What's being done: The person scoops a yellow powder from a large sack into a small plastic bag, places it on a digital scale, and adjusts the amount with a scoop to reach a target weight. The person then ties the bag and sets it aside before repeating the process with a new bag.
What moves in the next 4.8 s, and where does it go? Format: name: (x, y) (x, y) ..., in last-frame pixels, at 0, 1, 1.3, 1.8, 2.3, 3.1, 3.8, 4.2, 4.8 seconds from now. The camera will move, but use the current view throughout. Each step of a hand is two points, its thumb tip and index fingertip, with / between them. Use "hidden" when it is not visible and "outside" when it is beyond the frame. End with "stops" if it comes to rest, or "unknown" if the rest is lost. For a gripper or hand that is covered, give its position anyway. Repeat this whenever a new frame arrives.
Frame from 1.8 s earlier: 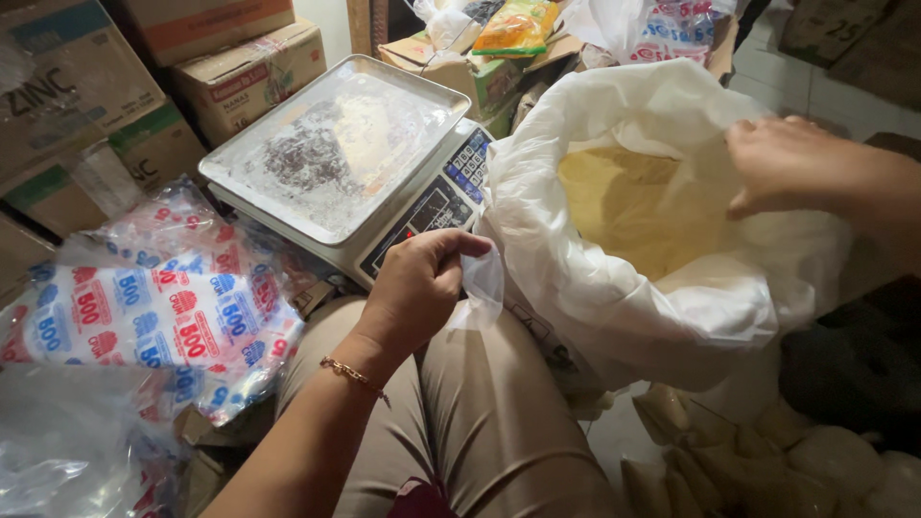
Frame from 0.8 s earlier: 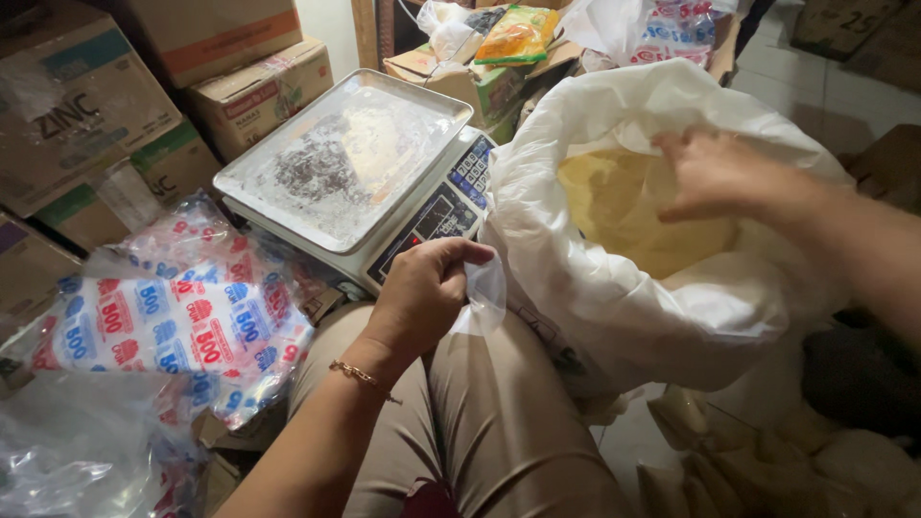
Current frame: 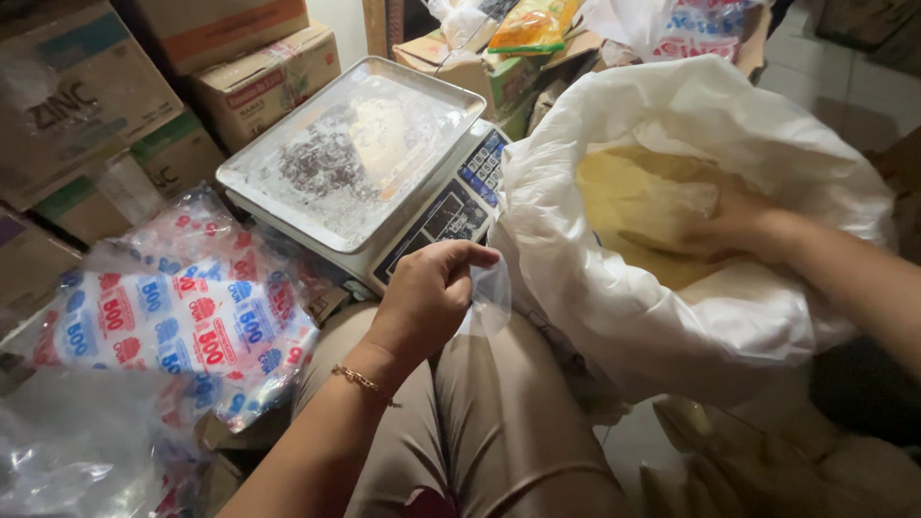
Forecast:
small clear plastic bag: (486, 292) (727, 101) (703, 181) (682, 195) (671, 201) (660, 210) (638, 202) (651, 207) (759, 165)
clear plastic scooping container: (665, 213) (802, 169) outside (894, 130) (866, 91) (806, 100) (780, 143) (665, 218) (665, 218)
left hand: (465, 269)/(491, 255) (709, 68)/(750, 9) (700, 134)/(714, 117) (685, 155)/(681, 153) (692, 150)/(696, 144) (681, 156)/(676, 167) (671, 138)/(678, 123) (687, 140)/(700, 133) (648, 185)/(664, 123)
right hand: (683, 236)/(677, 185) (824, 203)/(795, 187) outside/(910, 140) (919, 173)/outside outside (900, 122)/outside (849, 171)/(891, 102) (693, 193)/(697, 180) (829, 48)/(819, 82)

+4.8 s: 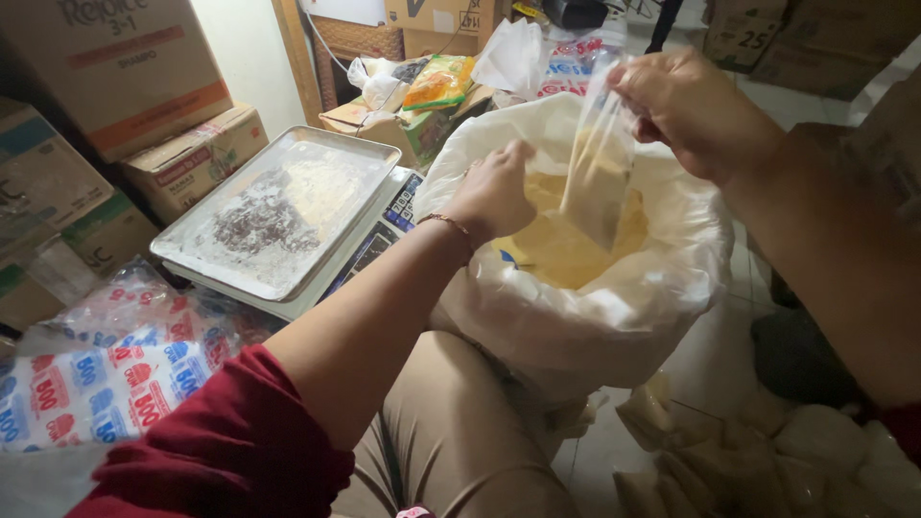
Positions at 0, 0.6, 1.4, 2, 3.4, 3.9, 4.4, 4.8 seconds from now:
small clear plastic bag: (597, 173) (552, 107) (276, 145) (262, 212) (263, 224) stops
blue plastic spoon: (508, 259) hidden hidden hidden hidden (516, 254) (502, 241) (543, 217)
left hand: (527, 201)/(529, 149) (571, 165)/(553, 133) (311, 203)/(267, 166) (257, 252)/(226, 202) (273, 309)/(240, 255) (277, 331)/(246, 276) (301, 322)/(272, 266) (383, 313)/(371, 260)
right hand: (617, 78)/(618, 104) outside/(609, 9) (301, 76)/(305, 102) (301, 177)/(297, 197) (522, 276)/(529, 275) (537, 272)/(546, 271) (518, 255)/(514, 259) (569, 235)/(559, 229)

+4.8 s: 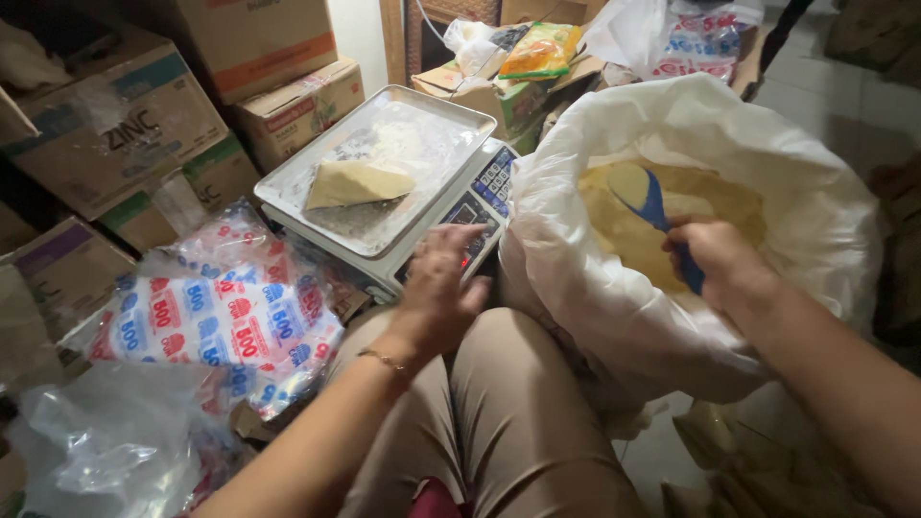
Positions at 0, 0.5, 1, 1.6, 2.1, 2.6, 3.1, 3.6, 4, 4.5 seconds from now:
blue plastic spoon: (651, 210) (703, 151) (522, 152) (468, 184) (427, 157) (419, 149) (510, 148) (519, 154) (483, 169) (446, 168)
left hand: (481, 285)/(478, 231) (614, 271)/(620, 213) (621, 306)/(621, 287) (491, 313)/(506, 295) (429, 297)/(442, 284) (425, 317)/(442, 293) (427, 319)/(438, 299) (436, 318)/(442, 305) stops
right hand: (674, 233)/(662, 226) (745, 185)/(727, 183) (557, 180)/(551, 173) (504, 195)/(501, 194) (456, 148)/(465, 157) (453, 143)/(459, 141) (549, 152)/(554, 177) (560, 172)/(545, 176) (522, 176)/(510, 179) (476, 164)/(477, 168)

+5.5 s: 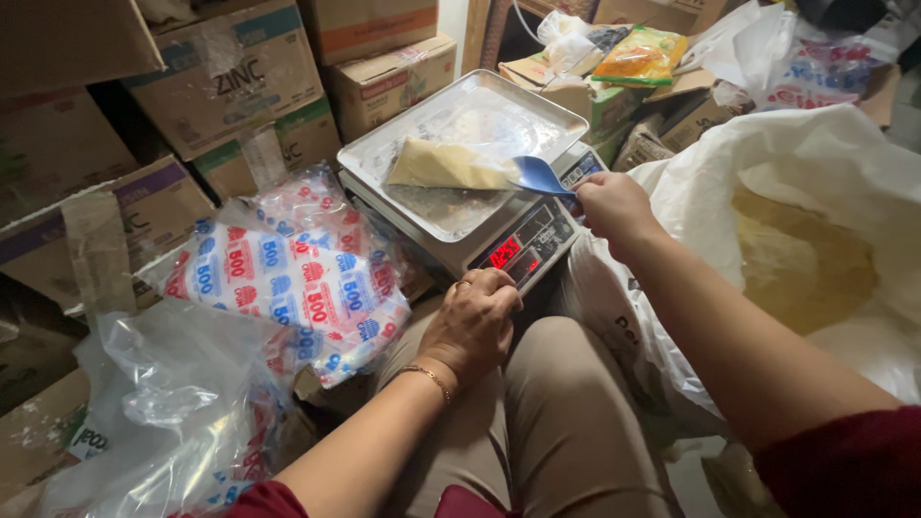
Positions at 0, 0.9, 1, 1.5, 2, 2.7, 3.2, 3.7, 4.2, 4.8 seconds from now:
blue plastic spoon: (544, 178) (810, 204) (784, 210) hidden hidden hidden hidden hidden hidden hidden
right hand: (586, 194)/(569, 196) (846, 240)/(851, 236) (817, 250)/(829, 235) (762, 238)/(777, 200) (618, 220)/(618, 189) (633, 175)/(623, 165) (545, 159)/(530, 158) (523, 170)/(503, 160) (492, 174)/(488, 167) (497, 170)/(492, 168)

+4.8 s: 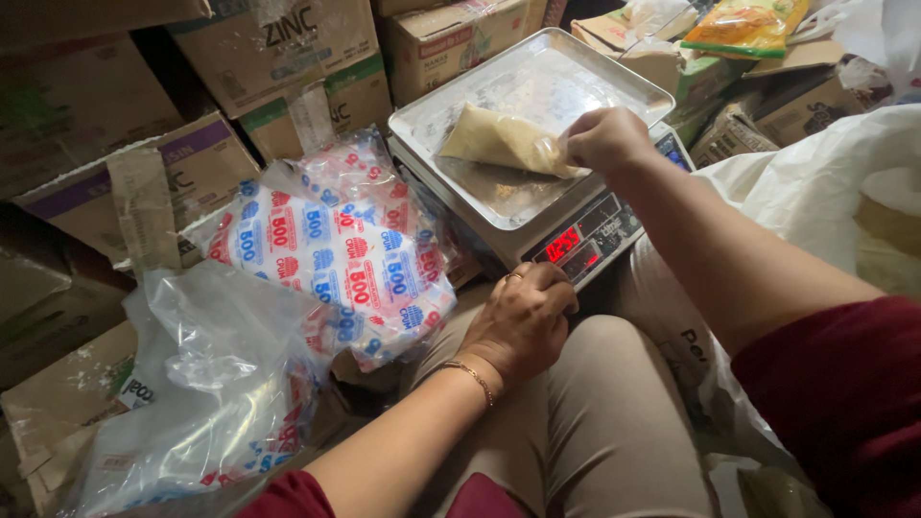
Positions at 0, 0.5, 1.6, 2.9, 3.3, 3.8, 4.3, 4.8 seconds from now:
small clear plastic bag: (505, 141) (511, 143) (481, 131) (558, 167) (553, 251) (489, 284) (488, 306) (491, 309)
left hand: (559, 315)/(567, 313) (563, 317)/(567, 314) (569, 177)/(586, 158) (622, 56)/(616, 46) (602, 179)/(592, 159) (432, 225)/(422, 221) (462, 302)/(461, 238) (481, 284)/(473, 286)
right hand: (566, 148)/(561, 145) (645, 107)/(630, 111) (877, 224)/(898, 196) (733, 108)/(713, 47) (659, 219)/(654, 198) (556, 288)/(575, 277) (534, 322)/(541, 312) (563, 310)/(570, 297)

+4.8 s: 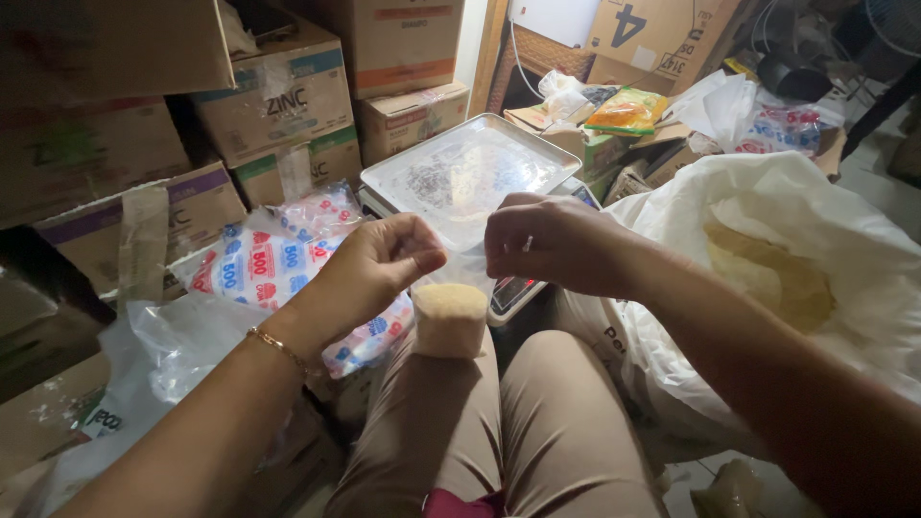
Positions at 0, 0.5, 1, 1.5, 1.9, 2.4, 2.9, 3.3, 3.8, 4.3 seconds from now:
small clear plastic bag: (450, 309) (455, 305) (459, 317) (447, 320) (445, 320) (449, 329) (454, 321) (477, 333) (509, 300) hidden
left hand: (442, 258)/(436, 264) (450, 252)/(445, 251) (478, 353)/(490, 299) (492, 316)/(492, 313) (489, 305)/(478, 312) (488, 297)/(488, 309) (465, 272)/(473, 291) (523, 246)/(529, 269) (510, 292)/(511, 293) (522, 305)/(529, 302)
right hand: (500, 267)/(504, 261) (468, 265)/(466, 275) (464, 285)/(464, 282) (460, 260)/(459, 259) (464, 245)/(460, 242) (462, 251)/(461, 255) (501, 262)/(486, 267) (485, 301)/(468, 281) (462, 320)/(454, 305) (449, 317)/(447, 313)

